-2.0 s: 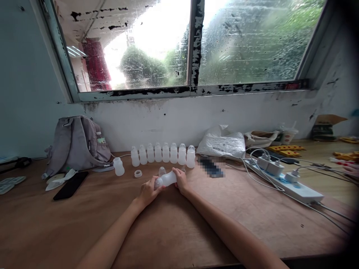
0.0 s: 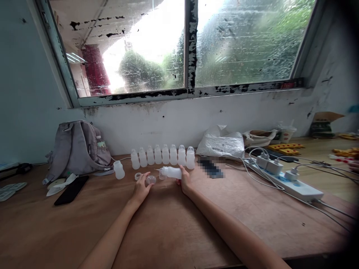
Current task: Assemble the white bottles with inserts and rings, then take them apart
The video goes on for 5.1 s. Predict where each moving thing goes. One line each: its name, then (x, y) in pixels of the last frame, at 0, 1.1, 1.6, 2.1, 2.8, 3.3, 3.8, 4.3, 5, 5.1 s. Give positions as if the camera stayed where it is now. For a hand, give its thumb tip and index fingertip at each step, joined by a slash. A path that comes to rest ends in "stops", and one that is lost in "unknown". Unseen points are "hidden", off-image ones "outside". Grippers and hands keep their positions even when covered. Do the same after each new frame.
white plastic bottle body: (174, 173) (171, 177) (171, 179) (168, 180) (169, 177) (171, 177) (171, 177) (171, 174) (168, 174) (165, 174)
clear dome cap: (151, 179) (158, 170) stops
white screw ring: (165, 171) (162, 179) (163, 182) (161, 182) (159, 178) (161, 179) (160, 178) (154, 182) (162, 187) (162, 187)
clear silicone nipple insert: (160, 170) hidden hidden hidden (154, 178) (156, 179) (155, 179) (151, 181) (163, 186) (163, 186)
left hand: (152, 183)/(151, 174) (164, 184)/(162, 176) (166, 185)/(161, 180) (161, 185)/(160, 179) (158, 183)/(158, 176) (159, 180)/(158, 180) (155, 174)/(154, 184) (152, 173)/(149, 183) (160, 177)/(157, 176) (157, 174)/(154, 171)
right hand: (181, 165)/(177, 172) (177, 168)/(174, 174) (177, 168)/(175, 175) (175, 171)/(173, 176) (175, 170)/(174, 173) (177, 168)/(176, 175) (177, 168)/(175, 174) (180, 167)/(176, 172) (175, 168)/(171, 171) (173, 169)/(170, 172)

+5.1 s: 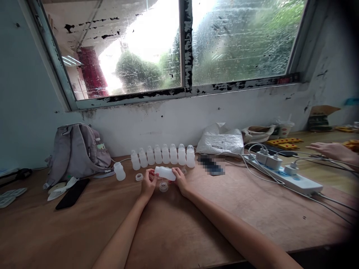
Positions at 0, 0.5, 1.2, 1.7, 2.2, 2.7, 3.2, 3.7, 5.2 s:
white plastic bottle body: (166, 173) (158, 168) (129, 165) stops
white screw ring: (164, 187) (164, 187) (163, 188) (164, 187) (165, 184) (162, 184) (157, 177) (147, 175) (145, 175)
clear silicone nipple insert: (164, 185) (164, 185) (163, 186) (164, 185) (165, 183) (166, 179) (166, 175) (180, 171) (181, 172)
left hand: (158, 174)/(155, 172) (151, 163)/(151, 163) (128, 158)/(127, 159) (128, 160)/(128, 158) (160, 188)/(165, 181) (164, 190)/(165, 181) (157, 182)/(157, 174) (147, 179)/(146, 171) (149, 182)/(148, 175)
right hand: (174, 169)/(171, 171) (171, 172)/(169, 170) (163, 183)/(161, 179) (162, 188)/(162, 184) (163, 185)/(166, 183) (162, 186)/(168, 183) (166, 178)/(169, 175) (182, 171)/(179, 169) (182, 171)/(181, 171)

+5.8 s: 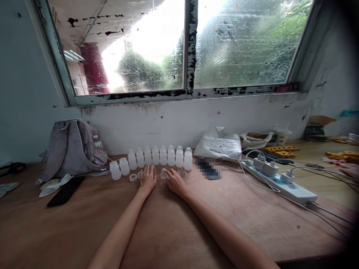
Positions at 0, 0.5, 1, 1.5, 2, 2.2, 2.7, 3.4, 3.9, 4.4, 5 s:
white plastic bottle body: (132, 161) (132, 161) (132, 161) (133, 161) (134, 160) (150, 169) (166, 183) (167, 185) (165, 185) (164, 184) (171, 177)
clear dome cap: (131, 152) (131, 152) (131, 152) (131, 152) (130, 151) (136, 161) (152, 187) (153, 188) (151, 188) (145, 189) (140, 177)
white screw ring: (131, 155) (131, 155) (131, 155) (134, 158) (138, 162) (140, 163) (157, 185) (158, 187) (155, 187) (153, 186) (162, 173)
left hand: (155, 176)/(154, 165) (154, 179)/(157, 168) (153, 177)/(155, 167) (140, 158)/(140, 151) (133, 151)/(131, 147) (134, 161)/(135, 156) (158, 192)/(156, 181) (159, 194)/(152, 188) (154, 181)/(150, 195) (148, 178)/(146, 196) (140, 176)/(140, 177)
right hand: (168, 178)/(164, 172) (169, 179)/(164, 168) (169, 179)/(163, 170) (169, 179)/(165, 170) (169, 178)/(164, 171) (169, 171)/(165, 168) (168, 173)/(166, 178) (168, 174)/(168, 180) (169, 175)/(167, 181) (169, 175)/(165, 178) (176, 170)/(171, 170)

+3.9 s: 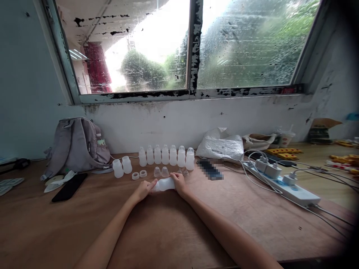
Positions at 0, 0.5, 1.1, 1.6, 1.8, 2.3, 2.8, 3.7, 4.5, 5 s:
white plastic bottle body: (167, 184) (166, 183) (173, 176) (173, 175) (175, 174) (179, 172) (174, 176) (172, 181) (172, 177) (173, 177)
clear dome cap: (153, 186) (148, 187) (143, 175) (149, 173) (151, 171) stops
white screw ring: (158, 185) (156, 185) (164, 172) (164, 171) (166, 169) (171, 167) (164, 174) (162, 182) (162, 175) (163, 176)
clear silicone nipple insert: hidden hidden (158, 170) (158, 169) (160, 168) (167, 164) (158, 174) hidden (157, 174) (157, 176)
left hand: (157, 180)/(152, 193) (151, 177)/(149, 194) (142, 175)/(142, 176) (149, 176)/(149, 168) (152, 174)/(150, 165) (151, 177)/(146, 169) (157, 177)/(154, 165) (165, 186)/(163, 181) (156, 176)/(155, 174) (155, 177)/(158, 175)
right hand: (171, 174)/(169, 180) (171, 174)/(168, 177) (178, 169)/(173, 170) (178, 169)/(174, 170) (181, 168)/(176, 169) (185, 167)/(181, 168) (179, 169)/(176, 172) (177, 172)/(174, 177) (178, 170)/(173, 172) (178, 170)/(173, 172)

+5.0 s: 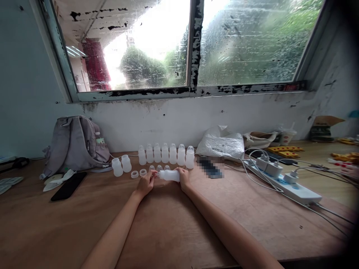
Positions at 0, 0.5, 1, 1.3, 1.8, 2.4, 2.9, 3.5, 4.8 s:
white plastic bottle body: (172, 176) (174, 176) (173, 175) (174, 176) (174, 171) (169, 173) (137, 155) (135, 161) (134, 160)
white screw ring: (162, 175) (163, 176) (163, 176) (160, 177) (161, 183) stops
clear silicone nipple insert: (157, 174) (157, 176) (158, 176) (155, 177) (160, 180) stops
left hand: (155, 176)/(158, 173) (155, 176)/(154, 183) (158, 180)/(158, 175) (155, 176)/(154, 183) (161, 179)/(159, 179) (160, 168)/(160, 169) (136, 150)/(136, 150) (136, 155)/(136, 156) (158, 186)/(163, 182)
right hand: (178, 169)/(173, 171) (176, 168)/(172, 171) (176, 167)/(172, 171) (176, 167)/(172, 171) (180, 164)/(175, 167) (175, 167)/(171, 169) (173, 168)/(171, 169) (171, 168)/(169, 171) (160, 185)/(165, 185)

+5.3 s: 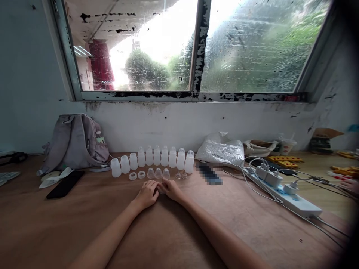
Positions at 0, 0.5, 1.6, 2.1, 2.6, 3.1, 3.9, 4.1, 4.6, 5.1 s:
white screw ring: (159, 187) (158, 186) (157, 187) (155, 187) (148, 179) (126, 177) hidden hidden hidden hidden
clear silicone nipple insert: (160, 185) (161, 185) (160, 185) (174, 174) (189, 176) stops
left hand: (158, 191)/(161, 187) (160, 191)/(161, 185) (161, 191)/(161, 183) (157, 192)/(158, 182) (150, 182)/(150, 174) (129, 177)/(125, 173) (136, 178)/(136, 171) (141, 180)/(140, 172) (145, 182)/(144, 172) (145, 183)/(145, 173)
right hand: (160, 184)/(163, 188) (163, 181)/(166, 184) (164, 186)/(163, 184) (176, 175)/(175, 171) (191, 177)/(190, 174) (192, 177)/(190, 173) (177, 177)/(173, 174) (165, 182)/(162, 173) (147, 180)/(148, 169) (151, 179)/(150, 170)

